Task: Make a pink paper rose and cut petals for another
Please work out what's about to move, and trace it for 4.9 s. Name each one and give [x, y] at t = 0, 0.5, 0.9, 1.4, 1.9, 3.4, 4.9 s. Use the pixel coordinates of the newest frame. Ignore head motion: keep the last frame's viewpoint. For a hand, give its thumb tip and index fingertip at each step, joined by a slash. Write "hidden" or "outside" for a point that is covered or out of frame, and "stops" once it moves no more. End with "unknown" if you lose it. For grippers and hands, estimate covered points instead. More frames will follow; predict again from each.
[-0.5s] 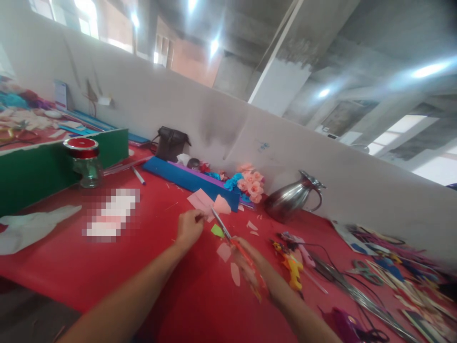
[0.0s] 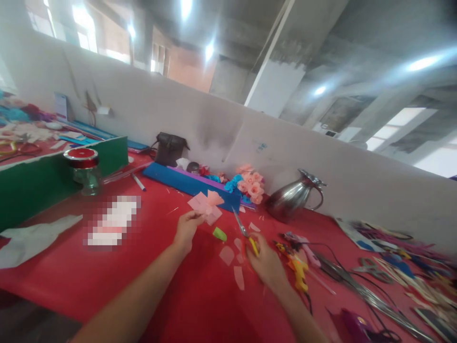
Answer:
pink paper rose: [214, 200] [230, 212] [232, 216] [250, 213] [238, 216] [223, 217] [229, 221]
yellow-handled scissors: [247, 237] [255, 243] stops
left hand: [208, 215]/[206, 216] [218, 227]/[218, 227] [220, 225]/[221, 231] [209, 228]/[211, 223] [232, 226]/[230, 225] [227, 230]/[226, 227] [228, 234]/[230, 232]
right hand: [245, 244]/[248, 237] [224, 222]/[220, 223] [223, 223]/[221, 225] [240, 222]/[237, 225] [233, 227]/[229, 230] [228, 233]/[225, 231] [236, 232]/[236, 237]

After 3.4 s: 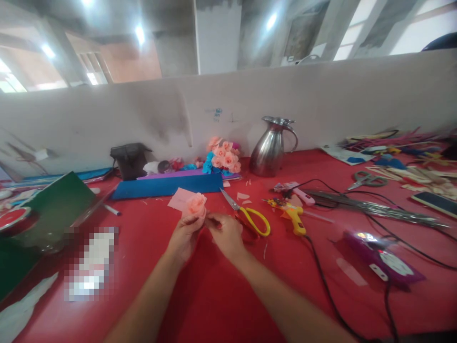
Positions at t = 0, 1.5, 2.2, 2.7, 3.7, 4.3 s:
pink paper rose: [195, 207] [203, 207] [204, 211] [199, 210] [198, 202] [202, 203]
right hand: [206, 219]/[201, 219] [211, 215]/[214, 220] [214, 214]/[217, 219] [231, 216]/[226, 220] [204, 222]/[200, 224] [208, 214]/[203, 219]

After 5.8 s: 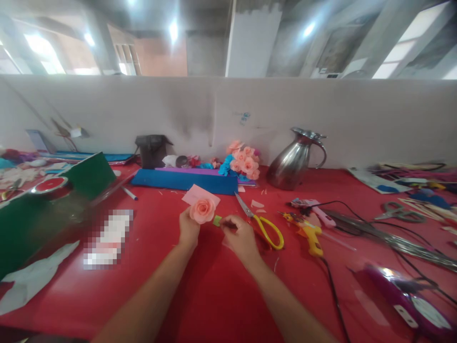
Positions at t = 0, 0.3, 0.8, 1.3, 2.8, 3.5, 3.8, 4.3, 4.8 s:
pink paper rose: [202, 209] [207, 211] [215, 216] [217, 218] [217, 216] [217, 217] [217, 219] [219, 220] [221, 221]
left hand: [204, 214]/[205, 208] [208, 214]/[210, 209] [213, 218]/[214, 211] [215, 221]/[218, 213] [211, 222]/[214, 212] [215, 221]/[217, 213] [215, 222]/[218, 215] stops
right hand: [224, 225]/[220, 224] [225, 220]/[223, 219] [231, 214]/[229, 216] [232, 215]/[229, 218] [230, 218]/[226, 216] [229, 217]/[227, 213] [231, 212]/[226, 213] [235, 213]/[232, 211] [233, 212]/[228, 212]

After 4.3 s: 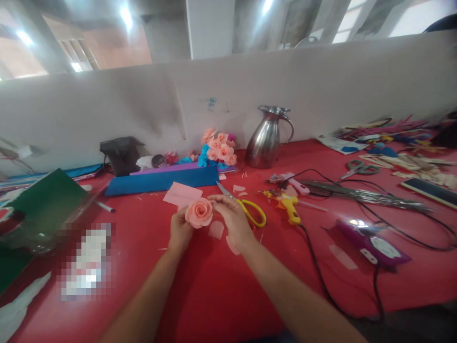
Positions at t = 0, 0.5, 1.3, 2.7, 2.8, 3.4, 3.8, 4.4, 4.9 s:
pink paper rose: [199, 212] [202, 213] [202, 216] [195, 210] [195, 210] [193, 208] [193, 206] [195, 206] [197, 208]
right hand: [211, 202]/[209, 201] [209, 202]/[206, 203] [210, 203]/[207, 207] [208, 211]/[209, 199] [208, 211]/[209, 200] [207, 214]/[208, 201] [217, 204]/[217, 200] [205, 208]/[207, 209] [210, 207]/[211, 209]

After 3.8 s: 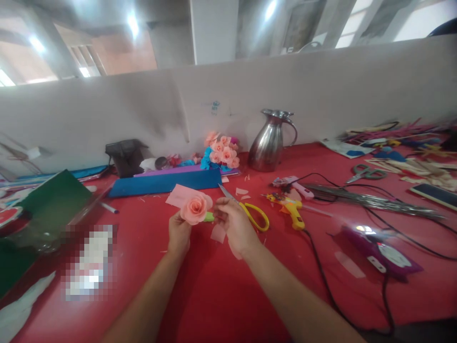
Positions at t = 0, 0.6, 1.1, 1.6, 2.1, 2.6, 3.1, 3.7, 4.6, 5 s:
right hand: [220, 207]/[220, 204] [208, 211]/[209, 212] [213, 210]/[214, 212] [214, 207]/[215, 211] [207, 212]/[207, 216] [213, 207]/[214, 212] [216, 207]/[215, 210] [214, 210]/[214, 207] [208, 214]/[211, 213] [210, 208]/[209, 211]

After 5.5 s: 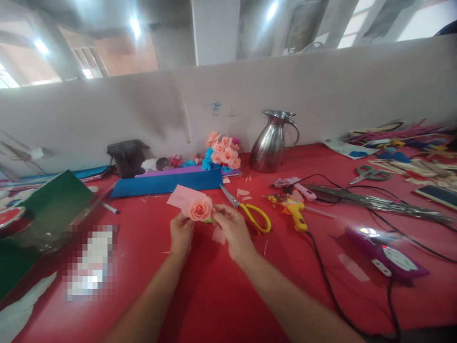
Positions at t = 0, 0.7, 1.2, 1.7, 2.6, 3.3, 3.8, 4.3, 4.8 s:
right hand: [212, 211]/[211, 208] [213, 208]/[213, 210] [216, 207]/[214, 213] [218, 213]/[221, 207] [214, 209]/[214, 214] [212, 213]/[213, 211] [211, 217]/[214, 209] [213, 209]/[214, 212] [216, 206]/[216, 214]

